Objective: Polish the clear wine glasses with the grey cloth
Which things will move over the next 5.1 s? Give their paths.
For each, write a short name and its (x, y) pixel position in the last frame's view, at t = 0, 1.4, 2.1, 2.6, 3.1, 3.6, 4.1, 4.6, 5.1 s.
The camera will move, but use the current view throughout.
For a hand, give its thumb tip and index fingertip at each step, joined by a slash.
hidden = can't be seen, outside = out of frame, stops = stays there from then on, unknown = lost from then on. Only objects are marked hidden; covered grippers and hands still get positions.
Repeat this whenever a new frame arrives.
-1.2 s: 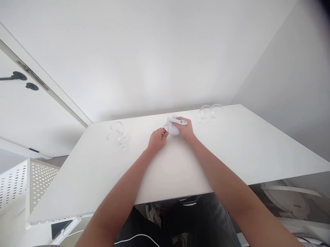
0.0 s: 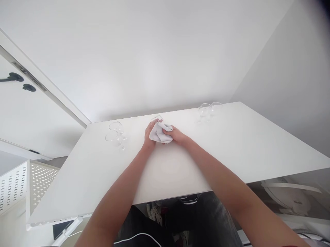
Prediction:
grey cloth: (161, 133) (166, 137) (164, 134) (165, 129) (167, 122) (172, 119) (172, 121) (170, 121) (165, 129)
left hand: (154, 123)/(160, 121) (163, 127)/(165, 123) (162, 126)/(160, 121) (158, 124)/(157, 122) (157, 124)/(150, 120) (168, 130)/(158, 121) (169, 132)/(160, 122) (165, 128)/(156, 121) (155, 123)/(152, 120)
right hand: (162, 129)/(161, 133) (162, 137)/(161, 135) (160, 135)/(160, 132) (165, 123)/(164, 126) (172, 117)/(167, 118) (171, 120)/(171, 118) (171, 121)/(171, 120) (169, 120)/(169, 118) (162, 134)/(164, 133)

